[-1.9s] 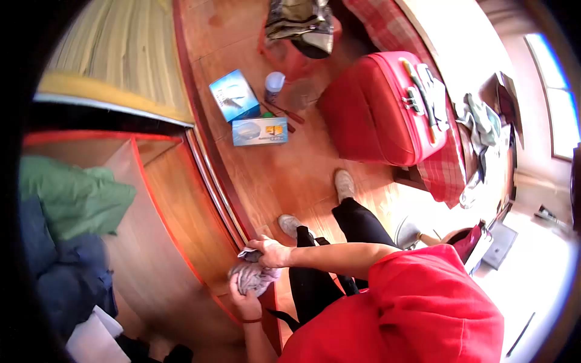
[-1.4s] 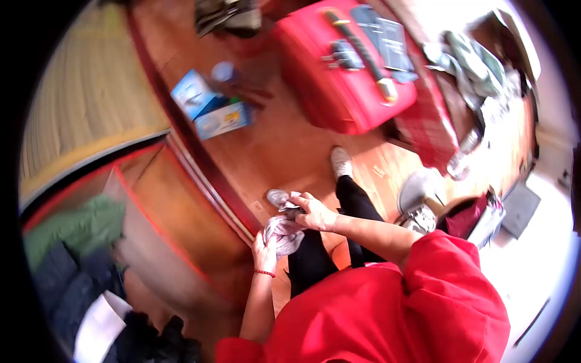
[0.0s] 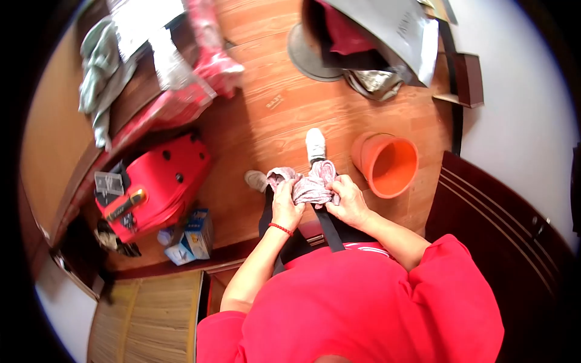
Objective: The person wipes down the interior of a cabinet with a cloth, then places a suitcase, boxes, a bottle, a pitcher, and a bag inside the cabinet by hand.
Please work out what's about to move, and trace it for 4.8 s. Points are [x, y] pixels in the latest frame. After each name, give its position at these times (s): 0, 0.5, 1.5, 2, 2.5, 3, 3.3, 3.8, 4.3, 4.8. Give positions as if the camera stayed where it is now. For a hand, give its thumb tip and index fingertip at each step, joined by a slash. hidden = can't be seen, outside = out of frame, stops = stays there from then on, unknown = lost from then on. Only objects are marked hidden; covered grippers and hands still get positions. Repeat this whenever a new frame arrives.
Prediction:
pink and white cloth: [307, 185] [402, 178] hidden hidden hidden hidden hidden hidden hidden hidden
red suitcase: [156, 186] [156, 186] [156, 186] [156, 186] [156, 186] [147, 181] [146, 182] [143, 187] [146, 183] [148, 188]
left hand: [301, 201]/[297, 181] [395, 192]/[399, 174] [317, 162]/[314, 158] [230, 232]/[231, 226] [195, 234]/[191, 233] [161, 206]/[165, 227] [157, 211]/[162, 230] [129, 238]/[134, 250] [160, 213]/[162, 228] [155, 216]/[168, 225]
right hand: [331, 201]/[330, 188] [407, 201]/[414, 194] [348, 143]/[348, 142] [191, 210]/[196, 207] [128, 205]/[116, 201] [127, 206]/[121, 197] [127, 202]/[122, 193] [128, 204]/[122, 195] [127, 203]/[123, 198] [127, 210]/[124, 208]

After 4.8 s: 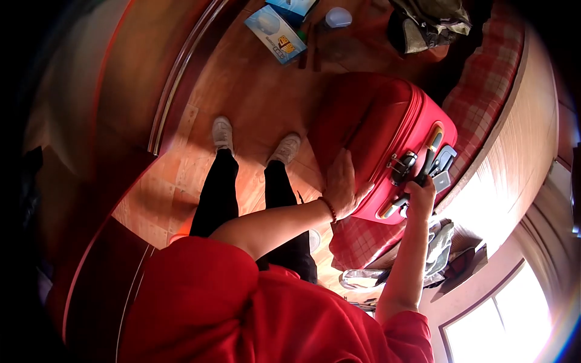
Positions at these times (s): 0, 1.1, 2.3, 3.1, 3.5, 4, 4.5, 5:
red suitcase: [381, 145] [255, 166] [229, 140] [256, 138] [292, 136] [302, 128] [212, 111] [180, 79]
left hand: [367, 184]/[347, 152] [179, 129]/[215, 128] [177, 123]/[194, 119] [200, 121]/[218, 122] [223, 120]/[243, 126] [220, 100]/[241, 107] [131, 129]/[144, 127] [118, 133]/[130, 132]
right hand: [408, 184]/[413, 180] [287, 275]/[292, 267] [236, 198]/[237, 188] [294, 200]/[293, 183] [352, 253]/[375, 218] [396, 253]/[444, 214] [306, 103]/[307, 80] [241, 20]/[236, 14]

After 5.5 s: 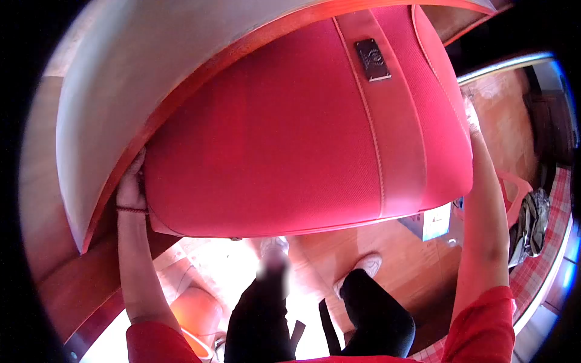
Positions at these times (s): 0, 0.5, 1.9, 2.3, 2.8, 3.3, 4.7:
red suitcase: [304, 127] [285, 82] [275, 35] [266, 29] [275, 24] [269, 30] [269, 30]
narrow blue box with yellow lettering: [428, 222] [428, 222] [428, 222] [428, 222] [428, 222] [428, 201] [247, 210]
left hand: [141, 151]/[148, 142] [129, 126]/[146, 116] [184, 100]/[157, 89] [180, 74]/[157, 67] [221, 98]/[197, 85] [425, 189]/[426, 162] [202, 166]/[206, 153]
right hand: [446, 86]/[436, 78] [428, 53]/[419, 48] [382, 35]/[384, 26] [365, 23]/[378, 19] [376, 204]/[372, 194] [452, 234]/[442, 223] [315, 212]/[323, 182]

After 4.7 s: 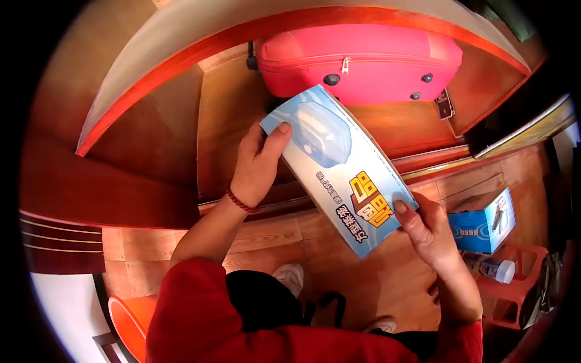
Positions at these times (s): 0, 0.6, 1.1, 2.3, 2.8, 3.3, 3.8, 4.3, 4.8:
narrow blue box with yellow lettering: [338, 171] [335, 162] [387, 216] [398, 212] [314, 193] [222, 133] [203, 115] [231, 78] [243, 76]
left hand: [287, 125]/[287, 124] [377, 234]/[392, 164] [392, 241]/[403, 152] [377, 227]/[408, 166] [270, 235]/[281, 163] [177, 144]/[163, 117] [176, 114]/[163, 101] [222, 47]/[202, 44] [243, 63]/[237, 49]
right hand: [395, 209]/[396, 193] [366, 262]/[409, 197] [403, 277]/[446, 221] [409, 257]/[427, 199] [442, 231]/[454, 203] [358, 254]/[349, 233] [239, 201]/[243, 183] [244, 163]/[243, 154] [287, 182]/[282, 170]

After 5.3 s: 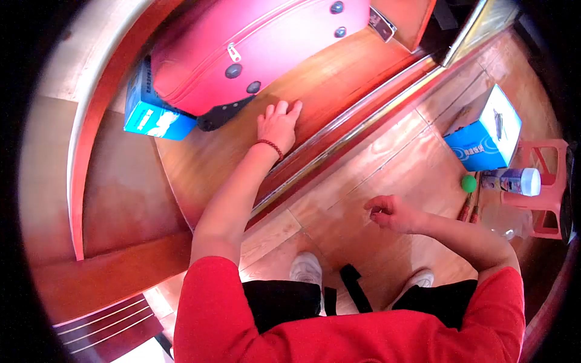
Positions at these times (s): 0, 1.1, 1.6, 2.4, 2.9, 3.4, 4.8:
wide blue and white box: [486, 132] [486, 132] [486, 132] [456, 132] [426, 162] [424, 167] [159, 194]
small metal stapler: [499, 124] [499, 124] [513, 122] [505, 137] [472, 176] [466, 191] [154, 174]
left hand: [283, 127]/[300, 105] [482, 127]/[475, 100] [487, 131]/[476, 107] [446, 145]/[436, 124] [403, 167]/[385, 145] [407, 208]/[401, 147] [121, 234]/[141, 220]
right hand: [372, 219]/[366, 213] [496, 128]/[510, 122] [508, 125]/[516, 128] [509, 149]/[496, 149] [474, 164]/[464, 166] [469, 175]/[461, 171] [156, 183]/[156, 179]

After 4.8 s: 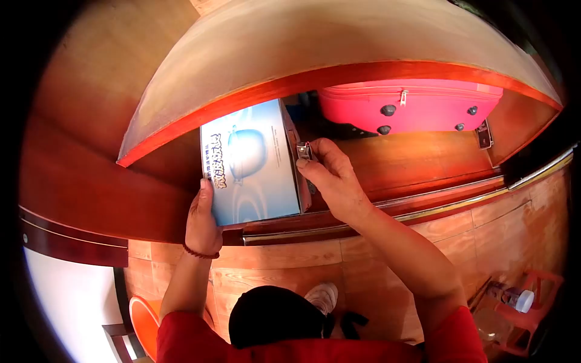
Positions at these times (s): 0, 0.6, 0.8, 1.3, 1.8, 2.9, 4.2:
wide blue and white box: [254, 163] [279, 138] [277, 136] [267, 140] stops
small metal stapler: [304, 152] [313, 117] [326, 141] [432, 243] [448, 289] [443, 274] [253, 130]
pair of red-handled screwdrivers: [479, 295] [479, 295] [479, 295] [479, 295] [478, 296] [455, 275] [258, 107]
left hand: [203, 177]/[229, 177] [239, 140]/[241, 136] [242, 148]/[232, 139] [437, 253]/[429, 236] [449, 296]/[448, 292] [448, 282]/[442, 284] [250, 133]/[246, 113]
right hand: [303, 161]/[301, 157] [308, 128]/[308, 124] [326, 149]/[325, 147] [427, 244]/[414, 245] [461, 307]/[465, 306] [447, 297]/[452, 284] [264, 115]/[280, 101]

